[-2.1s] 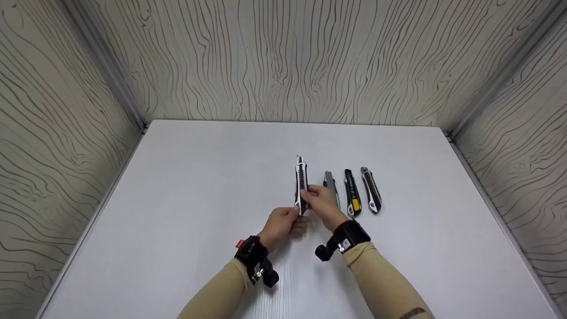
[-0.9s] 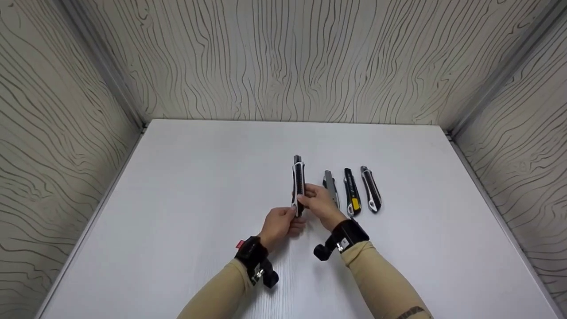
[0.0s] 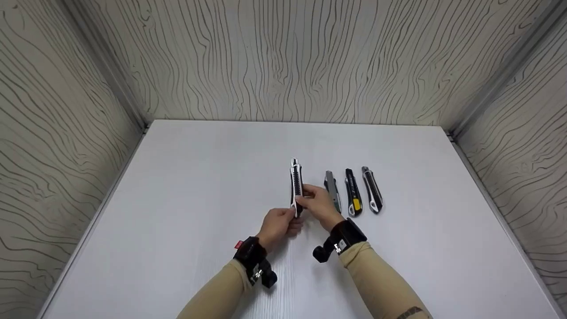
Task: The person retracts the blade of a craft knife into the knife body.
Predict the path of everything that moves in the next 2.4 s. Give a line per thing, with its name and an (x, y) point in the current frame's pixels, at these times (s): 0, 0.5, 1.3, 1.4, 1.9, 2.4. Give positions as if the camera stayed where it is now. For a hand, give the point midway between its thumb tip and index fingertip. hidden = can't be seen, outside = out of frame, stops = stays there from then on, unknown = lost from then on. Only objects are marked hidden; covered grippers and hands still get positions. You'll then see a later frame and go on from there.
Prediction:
black and silver craft knife: (297, 188) (303, 189) (314, 194) (314, 195) (311, 198) (311, 199)
left hand: (306, 222) (311, 223) (318, 229) (313, 228) (305, 226) (304, 226)
right hand: (303, 199) (310, 202) (322, 206) (320, 206) stops

